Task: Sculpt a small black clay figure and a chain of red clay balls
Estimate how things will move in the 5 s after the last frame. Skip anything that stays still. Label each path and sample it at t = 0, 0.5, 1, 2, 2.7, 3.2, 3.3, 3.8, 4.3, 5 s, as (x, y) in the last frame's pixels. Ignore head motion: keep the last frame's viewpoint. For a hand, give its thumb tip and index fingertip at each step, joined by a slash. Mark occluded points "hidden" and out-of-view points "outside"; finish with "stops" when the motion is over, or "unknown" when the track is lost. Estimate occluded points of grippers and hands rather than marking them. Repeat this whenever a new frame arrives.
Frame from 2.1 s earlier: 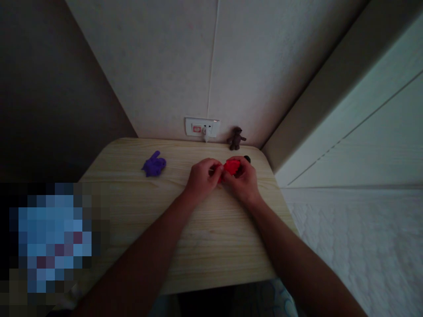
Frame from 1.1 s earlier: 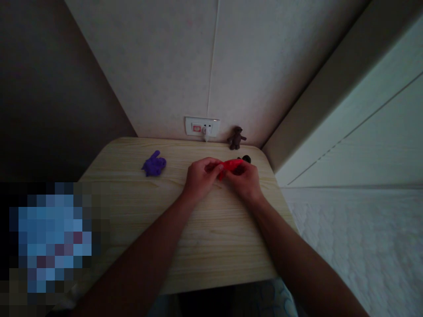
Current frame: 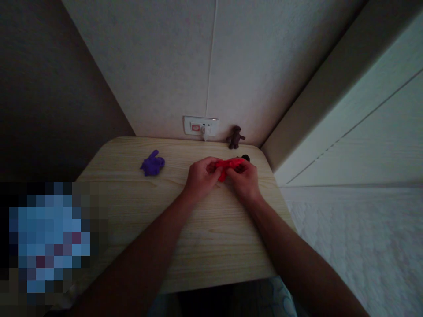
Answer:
red clay lump: (227, 166) (226, 160) (228, 162) (226, 162) (224, 161) (226, 163) (227, 166) (220, 163) (218, 162) (214, 161)
left hand: (224, 168)/(225, 164) (222, 163)/(218, 159) (226, 165)/(220, 161) (227, 166)/(222, 160) (223, 160)/(222, 159) (225, 165)/(221, 154) (227, 168)/(221, 148) (228, 166)/(219, 161) (223, 168)/(214, 156) (219, 160)/(213, 146)
right hand: (225, 168)/(227, 164) (220, 166)/(223, 161) (221, 168)/(222, 160) (224, 165)/(225, 168) (224, 163)/(222, 164) (228, 165)/(227, 166) (230, 168)/(229, 167) (231, 160)/(226, 167) (227, 164)/(226, 157) (225, 162)/(230, 158)

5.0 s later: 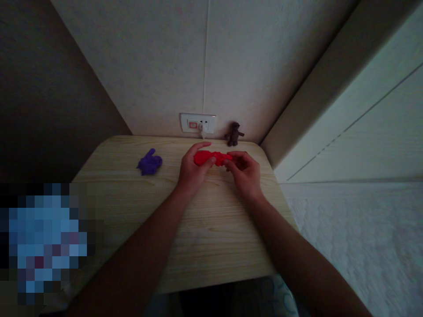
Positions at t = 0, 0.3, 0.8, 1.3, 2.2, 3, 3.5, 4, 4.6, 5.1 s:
red clay lump: (212, 158) (215, 159) (216, 160) (217, 165) (221, 172) (218, 176) (222, 173) (213, 169) (218, 170) (213, 164)
left hand: (217, 158)/(211, 143) (219, 161)/(211, 149) (218, 163)/(215, 149) (220, 162)/(220, 162) (223, 164)/(222, 167) (221, 167)/(218, 171) (233, 168)/(224, 168) (220, 162)/(217, 163) (223, 162)/(223, 165) (217, 160)/(215, 150)
right hand: (223, 159)/(228, 155) (229, 156)/(231, 154) (230, 155)/(235, 152) (220, 160)/(218, 158) (223, 159)/(223, 162) (220, 157)/(225, 173) (230, 151)/(231, 173) (218, 161)/(218, 168) (224, 158)/(224, 165) (208, 175)/(212, 156)

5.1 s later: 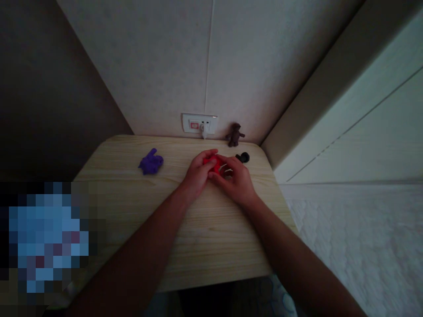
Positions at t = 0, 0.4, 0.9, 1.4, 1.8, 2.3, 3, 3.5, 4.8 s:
red clay lump: (214, 165) (222, 162) (222, 164) (224, 162) (215, 168) hidden hidden hidden (201, 163)
left hand: (218, 160)/(216, 151) (226, 168)/(226, 155) (222, 158)/(223, 157) (227, 160)/(229, 164) (219, 154)/(220, 156) (231, 176)/(230, 175) (210, 155)/(230, 166) (201, 151)/(218, 155) (197, 140)/(200, 154)
right hand: (209, 175)/(213, 157) (223, 163)/(221, 162) (227, 157)/(222, 162) (224, 163)/(220, 155) (210, 175)/(211, 150) (222, 164)/(215, 153) (241, 152)/(235, 162) (238, 155)/(237, 179) (226, 173)/(223, 156)

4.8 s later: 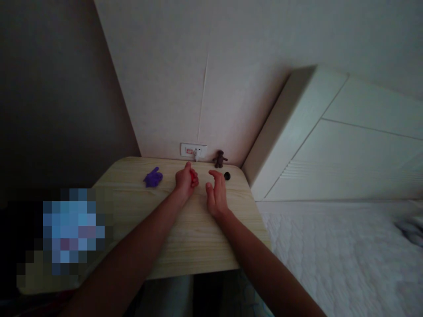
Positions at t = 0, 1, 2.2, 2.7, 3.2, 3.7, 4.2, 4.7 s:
red clay lump: (193, 179) (213, 176) hidden (217, 145) hidden hidden hidden (209, 173)
left hand: (191, 161)/(193, 171) (208, 157)/(221, 170) (218, 157)/(221, 160) (216, 139)/(220, 140) (200, 155)/(195, 167) (199, 163)/(194, 175) (208, 171)/(204, 182) (214, 173)/(215, 174)
right hand: (209, 183)/(208, 172) (212, 177)/(216, 164) (214, 176)/(217, 192) (204, 176)/(211, 194) (205, 180)/(205, 196) (204, 180)/(210, 194) (210, 176)/(211, 190) (218, 175)/(213, 166)

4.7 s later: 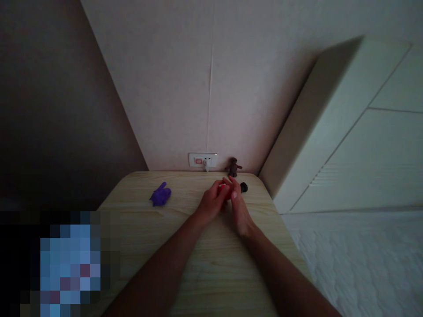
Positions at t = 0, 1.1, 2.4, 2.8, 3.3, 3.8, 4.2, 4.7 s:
red clay lump: (222, 187) (212, 195) (225, 190) (230, 192) (231, 196) (233, 197) (231, 192) (226, 186)
left hand: (229, 187)/(229, 186) (216, 171)/(215, 193) (227, 194)/(229, 187) (230, 197)/(234, 190) (231, 202)/(233, 186) (214, 178)/(221, 180) (237, 196)/(225, 192) (227, 184)/(221, 182)
right hand: (234, 191)/(227, 178) (224, 192)/(221, 188) (219, 198)/(222, 178) (223, 197)/(226, 185) (221, 200)/(224, 193) (231, 187)/(227, 197) (237, 181)/(234, 189) (227, 187)/(228, 185)

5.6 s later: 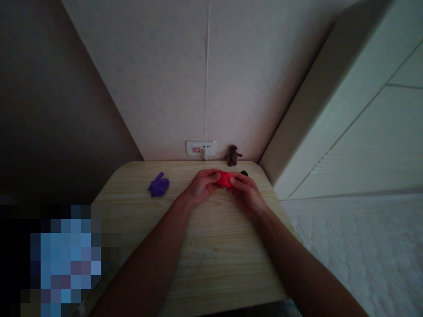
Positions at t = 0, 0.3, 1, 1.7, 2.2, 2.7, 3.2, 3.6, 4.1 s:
left hand: (224, 175)/(225, 175) (226, 176)/(225, 174) (225, 174)/(223, 174) (225, 174)/(223, 172) (224, 169)/(228, 168) (225, 173)/(228, 168) (224, 169)/(219, 179) (227, 176)/(219, 174) (228, 183)/(223, 173)
right hand: (228, 179)/(227, 176) (227, 178)/(227, 176) (226, 178)/(226, 177) (223, 178)/(223, 185) (215, 184)/(221, 180) (229, 177)/(227, 170) (220, 183)/(220, 178) (224, 177)/(224, 178) (229, 185)/(226, 170)

